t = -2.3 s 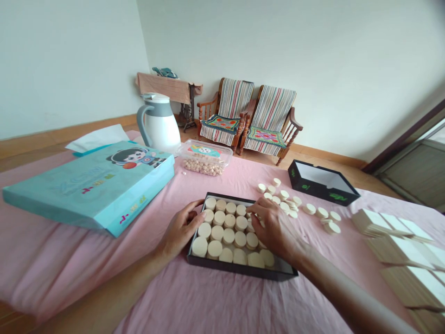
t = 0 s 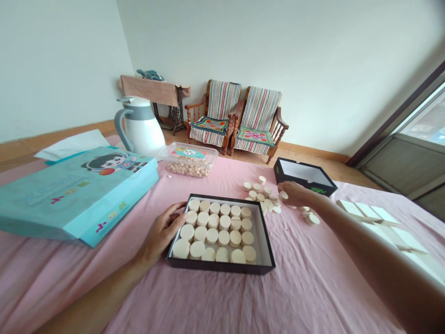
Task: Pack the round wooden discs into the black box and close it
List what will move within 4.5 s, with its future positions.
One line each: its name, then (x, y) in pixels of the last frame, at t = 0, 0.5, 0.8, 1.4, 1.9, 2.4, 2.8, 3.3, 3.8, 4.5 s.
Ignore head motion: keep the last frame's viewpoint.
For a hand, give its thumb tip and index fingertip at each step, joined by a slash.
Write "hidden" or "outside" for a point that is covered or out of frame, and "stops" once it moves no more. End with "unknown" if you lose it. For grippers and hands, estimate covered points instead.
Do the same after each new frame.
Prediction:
bunch of round wooden discs: (284, 195) (259, 211) (249, 221) (251, 216) (246, 215) (246, 213) (246, 213) (237, 221) (251, 222) (248, 224)
right hand: (285, 198)/(279, 195) (261, 215)/(256, 211) (250, 225)/(250, 221) (249, 219)/(251, 216) (248, 215)/(247, 214) (249, 218)/(247, 214) (246, 216)/(248, 215) (236, 226)/(235, 219) (253, 226)/(250, 222) (255, 218)/(252, 224)

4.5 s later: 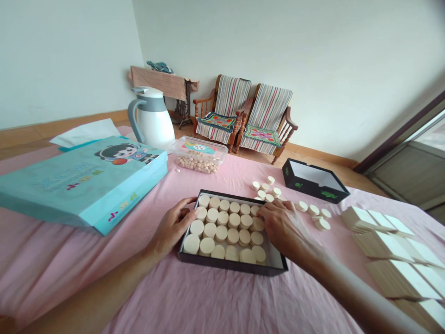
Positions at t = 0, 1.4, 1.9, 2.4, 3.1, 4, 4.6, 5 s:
bunch of round wooden discs: (303, 206) (304, 204) (300, 205) (299, 205) (288, 208) (208, 229) (220, 233) (227, 234)
right hand: (267, 218)/(263, 224) (314, 207)/(303, 200) (303, 207)/(299, 206) (300, 208)/(294, 205) (293, 213)/(283, 210) (215, 229)/(209, 234) (230, 236)/(221, 243) (233, 236)/(226, 232)

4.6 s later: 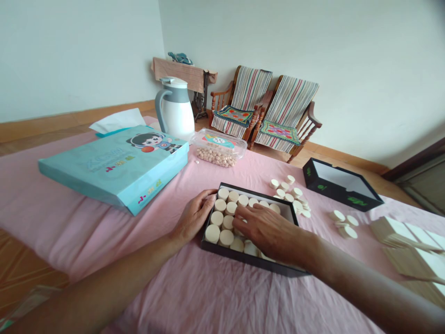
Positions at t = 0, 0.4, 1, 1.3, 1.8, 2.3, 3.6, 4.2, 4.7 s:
bunch of round wooden discs: hidden hidden hidden hidden hidden hidden (307, 199) (307, 196) (347, 211)
right hand: (251, 230)/(241, 235) (254, 230)/(247, 226) (243, 230)/(244, 223) (232, 228)/(231, 222) (256, 224)/(256, 232) (264, 240)/(255, 246) (313, 208)/(307, 197) (307, 197)/(305, 196) (350, 213)/(347, 211)

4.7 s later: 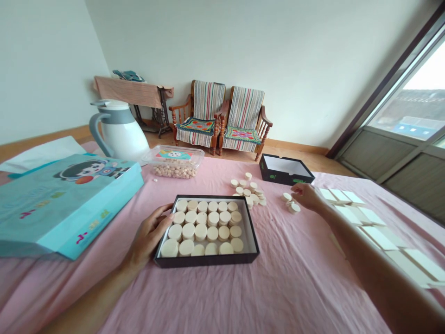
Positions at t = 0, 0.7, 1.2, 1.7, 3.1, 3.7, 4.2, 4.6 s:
bunch of round wooden discs: (294, 193) (289, 195) (208, 221) (211, 220) (213, 217) stops
bunch of round wooden discs: hidden hidden hidden hidden (267, 198) (259, 192) (263, 199) (264, 203)
right hand: (294, 194)/(292, 193) (283, 195)/(286, 197) (210, 219)/(208, 222) (205, 221)/(204, 220) (270, 202)/(265, 194) (260, 195)/(256, 195) (267, 203)/(261, 198) (264, 209)/(261, 201)

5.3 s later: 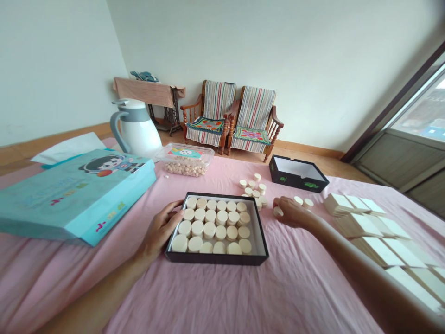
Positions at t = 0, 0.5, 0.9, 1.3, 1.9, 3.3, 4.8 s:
bunch of round wooden discs: (277, 212) (236, 226) (225, 232) (225, 231) (236, 224) (234, 228) (234, 230)
right hand: (280, 214)/(276, 211) (238, 232)/(231, 226) (225, 239)/(219, 231) (222, 236)/(219, 229) (238, 231)/(229, 224) (242, 229)/(236, 227) (237, 235)/(232, 233)

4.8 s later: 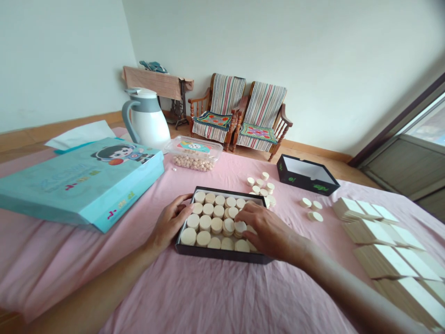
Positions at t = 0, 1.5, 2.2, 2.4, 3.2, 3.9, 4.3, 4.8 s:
bunch of round wooden discs: hidden (271, 201) (271, 201) (271, 201) (270, 200) (271, 200) (273, 202) (255, 228)
right hand: (246, 232)/(241, 230) (235, 222)/(229, 222) (247, 219)/(239, 226) (245, 219)/(237, 226) (275, 204)/(272, 197) (270, 205)/(268, 199) (275, 208)/(272, 203) (264, 236)/(256, 229)

